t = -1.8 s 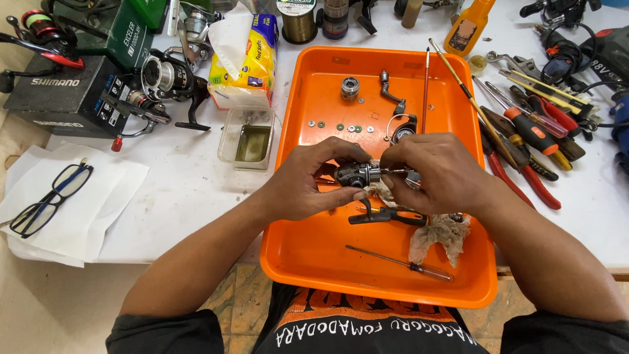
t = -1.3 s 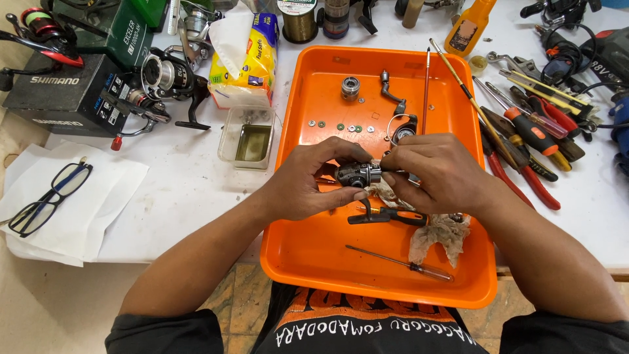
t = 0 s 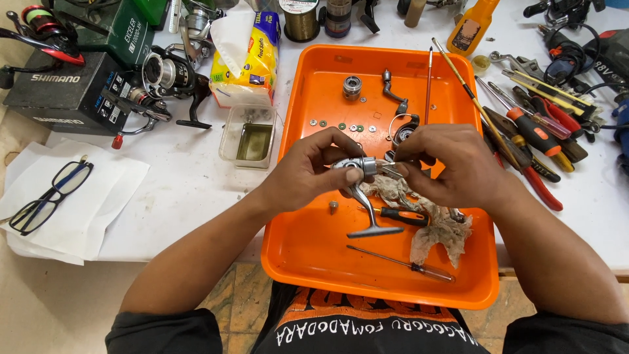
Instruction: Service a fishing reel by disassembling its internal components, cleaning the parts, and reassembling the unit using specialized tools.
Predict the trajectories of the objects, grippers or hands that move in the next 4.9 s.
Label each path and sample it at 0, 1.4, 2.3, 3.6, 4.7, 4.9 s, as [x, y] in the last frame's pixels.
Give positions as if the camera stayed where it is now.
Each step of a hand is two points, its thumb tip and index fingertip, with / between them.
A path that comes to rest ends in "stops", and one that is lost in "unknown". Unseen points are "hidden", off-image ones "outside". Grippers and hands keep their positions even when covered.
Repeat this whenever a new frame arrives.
grey fishing reel body: [356, 173] [329, 138] [312, 125] [322, 115] [333, 136] [329, 144]
small black and orange screwdriver with gold tip: [399, 214] [399, 214] [391, 214] [383, 161] [390, 161] [396, 158]
dirty crumpled rag: [423, 211] [413, 212] [403, 207] stops
left hand: [359, 173]/[362, 153] [306, 110]/[341, 108] [301, 111]/[320, 86] [309, 121]/[324, 88] [329, 151]/[342, 111] [320, 166]/[332, 92]
right hand: [397, 163]/[392, 156] [387, 193]/[384, 187] [387, 216]/[402, 205] [394, 165]/[375, 150] [404, 162]/[382, 154] [408, 159]/[390, 155]

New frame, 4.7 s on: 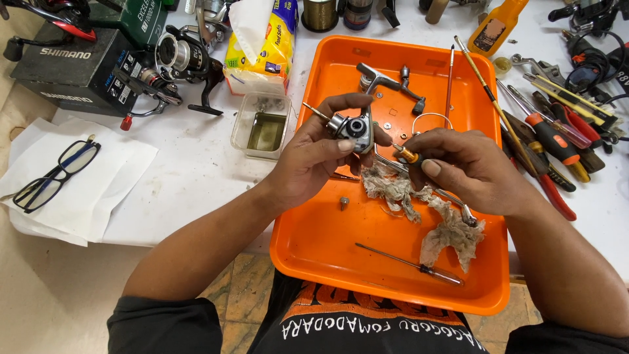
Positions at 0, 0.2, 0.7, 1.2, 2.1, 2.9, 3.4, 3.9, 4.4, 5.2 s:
grey fishing reel body: [358, 130] [350, 138] [362, 143] [370, 152] [332, 168] [340, 168] [343, 142] [332, 137] stops
small black and orange screwdriver with gold tip: [417, 159] [423, 157] [427, 157] [427, 155] [397, 202] [403, 208] stops
left hand: [353, 146]/[368, 105] [341, 161]/[358, 84] [361, 168]/[386, 109] [384, 175]/[387, 114] [316, 176]/[380, 125] [328, 177]/[388, 123] [367, 150]/[366, 102] [363, 148]/[355, 103] [363, 144]/[342, 110] [363, 146]/[348, 105]
right hand: [427, 162]/[403, 152] [432, 159]/[411, 154] [430, 160]/[413, 149] [427, 157]/[411, 145] [387, 218]/[390, 199] [396, 185]/[403, 186] [457, 127]/[469, 132] [406, 235]/[422, 225] [431, 113]/[449, 121] [432, 198]/[428, 190]

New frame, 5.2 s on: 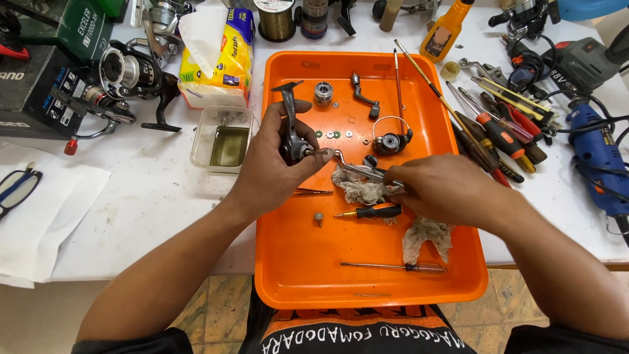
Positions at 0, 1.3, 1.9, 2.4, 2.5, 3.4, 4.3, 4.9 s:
grey fishing reel body: [293, 146] [293, 149] [297, 149] [299, 153] [300, 153] [312, 166] [310, 170] [308, 162]
large black and orange screwdriver: [498, 133] [498, 133] [498, 133] [498, 133] [498, 133] [492, 123] [551, 80] [430, 168]
silver offset ring wrench: [385, 177] [414, 175] [497, 136] [481, 151] [481, 151] [481, 151] [481, 151] hidden
dirty crumpled rag: [398, 205] [407, 235] stops
left hand: [327, 153]/[309, 113] [329, 161]/[315, 111] [332, 162]/[316, 114] [334, 168]/[322, 118] [334, 169]/[321, 118] [343, 193]/[329, 138] [341, 199]/[330, 140] [338, 187]/[331, 135]
right hand: [399, 198]/[394, 190] [413, 161]/[399, 155] [483, 118]/[499, 124] [513, 105]/[526, 111] [512, 106]/[527, 113] [476, 118]/[496, 119] [537, 78]/[549, 64] [433, 174]/[432, 148]

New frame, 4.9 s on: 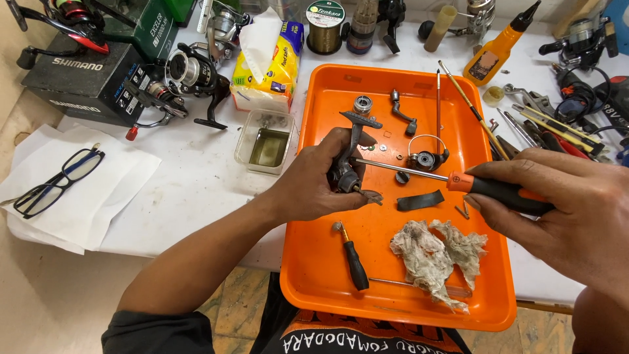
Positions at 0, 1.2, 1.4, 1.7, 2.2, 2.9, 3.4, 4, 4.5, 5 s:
grey fishing reel body: [345, 172] [345, 175] [345, 174] [340, 160] [333, 156] [328, 150] stops
large black and orange screwdriver: [491, 191] [482, 198] [478, 197] [465, 186] [453, 177] [443, 142] [462, 148] [469, 148] [476, 146] [472, 150]
left hand: [373, 199]/[370, 148] [369, 189]/[366, 147] [368, 188]/[367, 146] [361, 175]/[359, 134] [352, 169]/[350, 132] [348, 161]/[342, 132] [348, 163]/[347, 132] stops
right hand: [473, 198]/[474, 172] [515, 203]/[458, 170] [474, 192]/[446, 181] [453, 188]/[460, 139] [443, 181]/[430, 168] [449, 113]/[463, 108] [473, 129]/[471, 110] [473, 137]/[481, 111] [473, 134]/[480, 107] [464, 137]/[479, 111]

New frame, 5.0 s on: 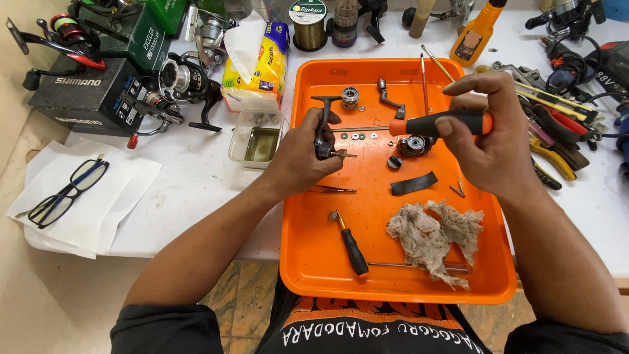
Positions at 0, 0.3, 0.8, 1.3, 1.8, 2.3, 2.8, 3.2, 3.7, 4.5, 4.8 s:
right hand: [443, 118]/[456, 91] [459, 115]/[447, 102] [455, 108]/[451, 95] [453, 114]/[454, 88] [438, 124]/[457, 87] [435, 137]/[457, 89] [458, 125]/[456, 94] [437, 137]/[459, 91] [457, 140]/[467, 80] [452, 136]/[456, 113] [451, 134]/[453, 124]

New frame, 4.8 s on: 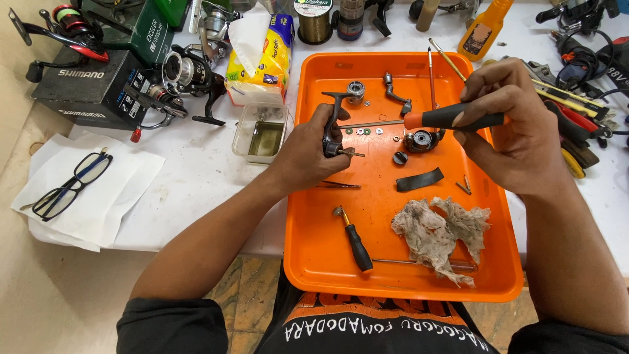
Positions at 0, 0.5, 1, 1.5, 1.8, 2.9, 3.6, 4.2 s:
grey fishing reel body: [331, 144] [332, 145] [331, 146] [312, 130] [308, 134] [373, 163] [377, 168] [378, 174]
large black and orange screwdriver: [447, 117] [450, 120] [447, 118] [445, 123] [419, 156] hidden hidden hidden
left hand: [346, 157]/[345, 122] [344, 158]/[345, 124] [348, 159]/[344, 126] [312, 114]/[340, 90] [308, 115]/[323, 105] [372, 175]/[380, 135] [376, 184]/[377, 152] [380, 192]/[381, 159]
right hand: [460, 129]/[462, 119] [459, 132]/[475, 88] [455, 128]/[466, 103] [445, 115]/[447, 111] [419, 165]/[414, 148] [387, 177]/[384, 178] [396, 180]/[392, 178] [397, 169]/[391, 167]

